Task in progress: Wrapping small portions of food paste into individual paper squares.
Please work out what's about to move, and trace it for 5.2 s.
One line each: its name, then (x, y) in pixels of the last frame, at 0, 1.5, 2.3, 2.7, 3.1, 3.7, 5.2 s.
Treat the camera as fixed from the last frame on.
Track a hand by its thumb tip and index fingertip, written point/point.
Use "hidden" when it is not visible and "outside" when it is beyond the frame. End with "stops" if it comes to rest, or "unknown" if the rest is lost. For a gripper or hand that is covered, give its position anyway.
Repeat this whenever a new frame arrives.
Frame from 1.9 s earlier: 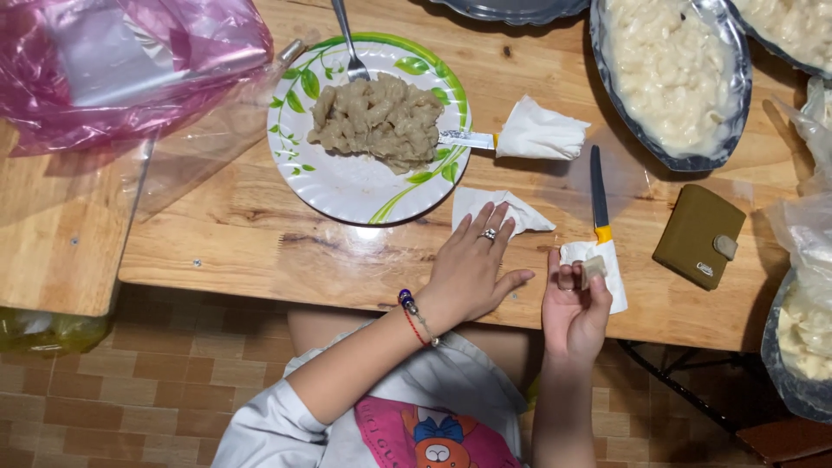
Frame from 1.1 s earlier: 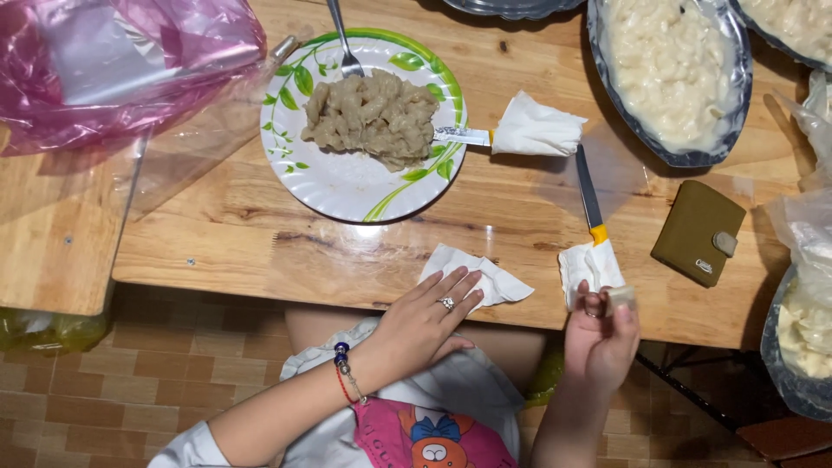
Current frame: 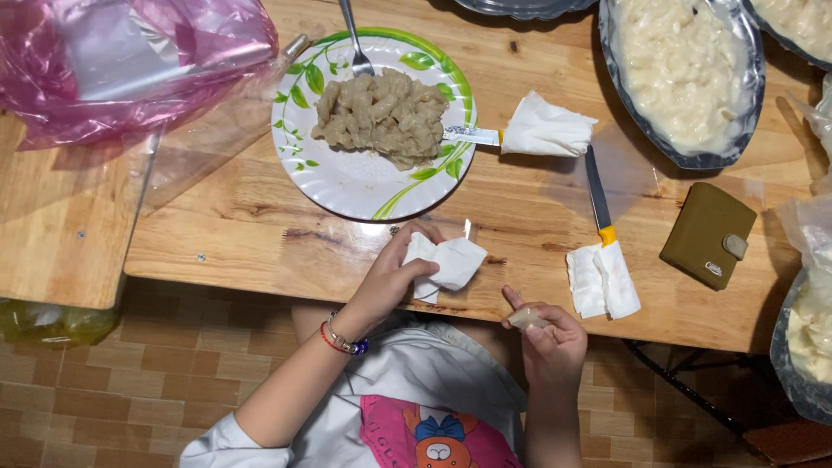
crumpled white tissue: (443, 263) (443, 320) (474, 251) (476, 245) (501, 256) (498, 238) (97, 67)
small wrapped paste portion: (526, 319) (607, 305) (555, 246) (548, 245) (551, 239) (557, 237) (556, 244)
clear wrapping square: (449, 254) (478, 374) (475, 260) hidden hidden hidden (472, 260)
left hand: (434, 265)/(434, 246) (486, 333)/(492, 331) (500, 265)/(515, 226) (527, 353)/(509, 264) (562, 373)/(532, 274) (567, 348)/(529, 258) (493, 285)/(493, 241)
right hand: (529, 325)/(531, 318) (607, 312)/(592, 304) (558, 255)/(556, 253) (553, 253)/(552, 249) (557, 247)/(553, 241) (562, 245)/(558, 243) (559, 254)/(558, 251)

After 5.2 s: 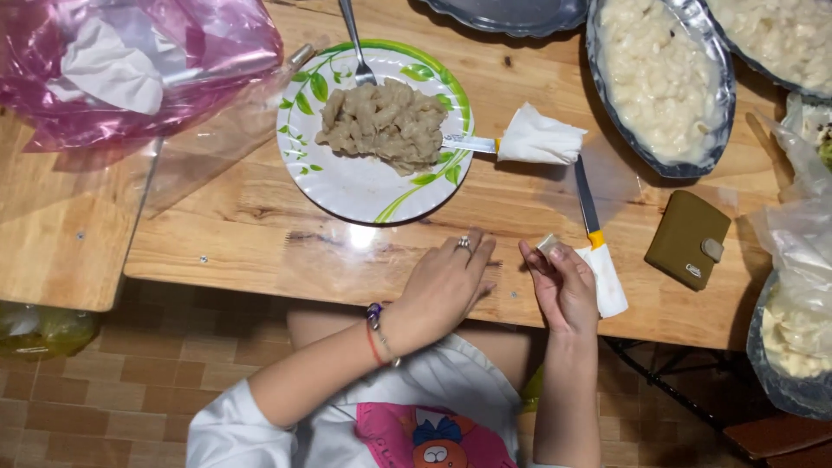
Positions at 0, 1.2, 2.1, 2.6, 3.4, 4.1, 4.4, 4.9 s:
small wrapped paste portion: (549, 246) (500, 318) (488, 339) (490, 344) (490, 342) (483, 347) (479, 352) (472, 336)
clear wrapping square: (471, 260) (492, 294) (480, 309) (484, 327) (488, 334) (483, 345) (479, 351) (472, 336)
left hand: (491, 284)/(491, 241) (490, 326)/(498, 298) (484, 351)/(503, 323) (483, 356)/(502, 329) (483, 353)/(490, 331) (484, 354)/(493, 335) (475, 353)/(482, 329) (470, 340)/(475, 308)
right hand: (551, 255)/(550, 252) (494, 323)/(498, 315) (520, 382)/(491, 356) (515, 390)/(489, 361) (488, 353)/(512, 327) (479, 358)/(502, 322) (510, 340)/(468, 299) (530, 329)/(489, 310)

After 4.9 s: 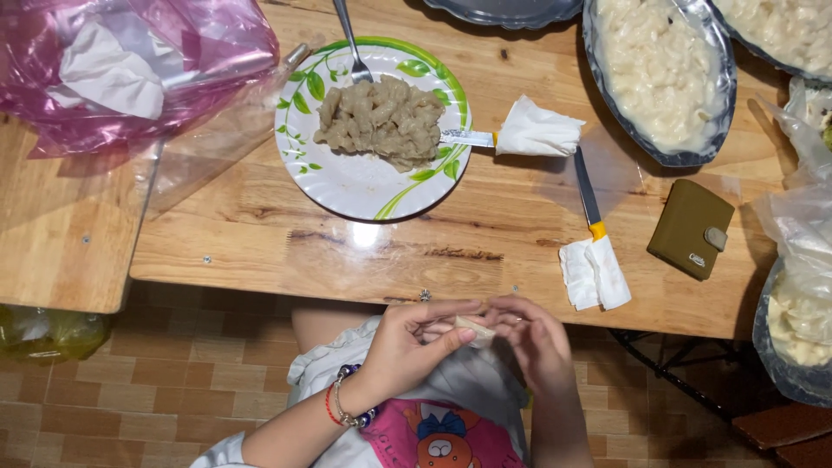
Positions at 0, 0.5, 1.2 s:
small wrapped paste portion: (474, 331) (463, 326) (460, 314)
clear wrapping square: (474, 331) (463, 326) (460, 314)
left hand: (472, 336)/(477, 304) (462, 333)/(467, 292) (452, 320)/(455, 285)
right hand: (533, 323)/(491, 305) (560, 329)/(563, 292) (476, 334)/(468, 296)

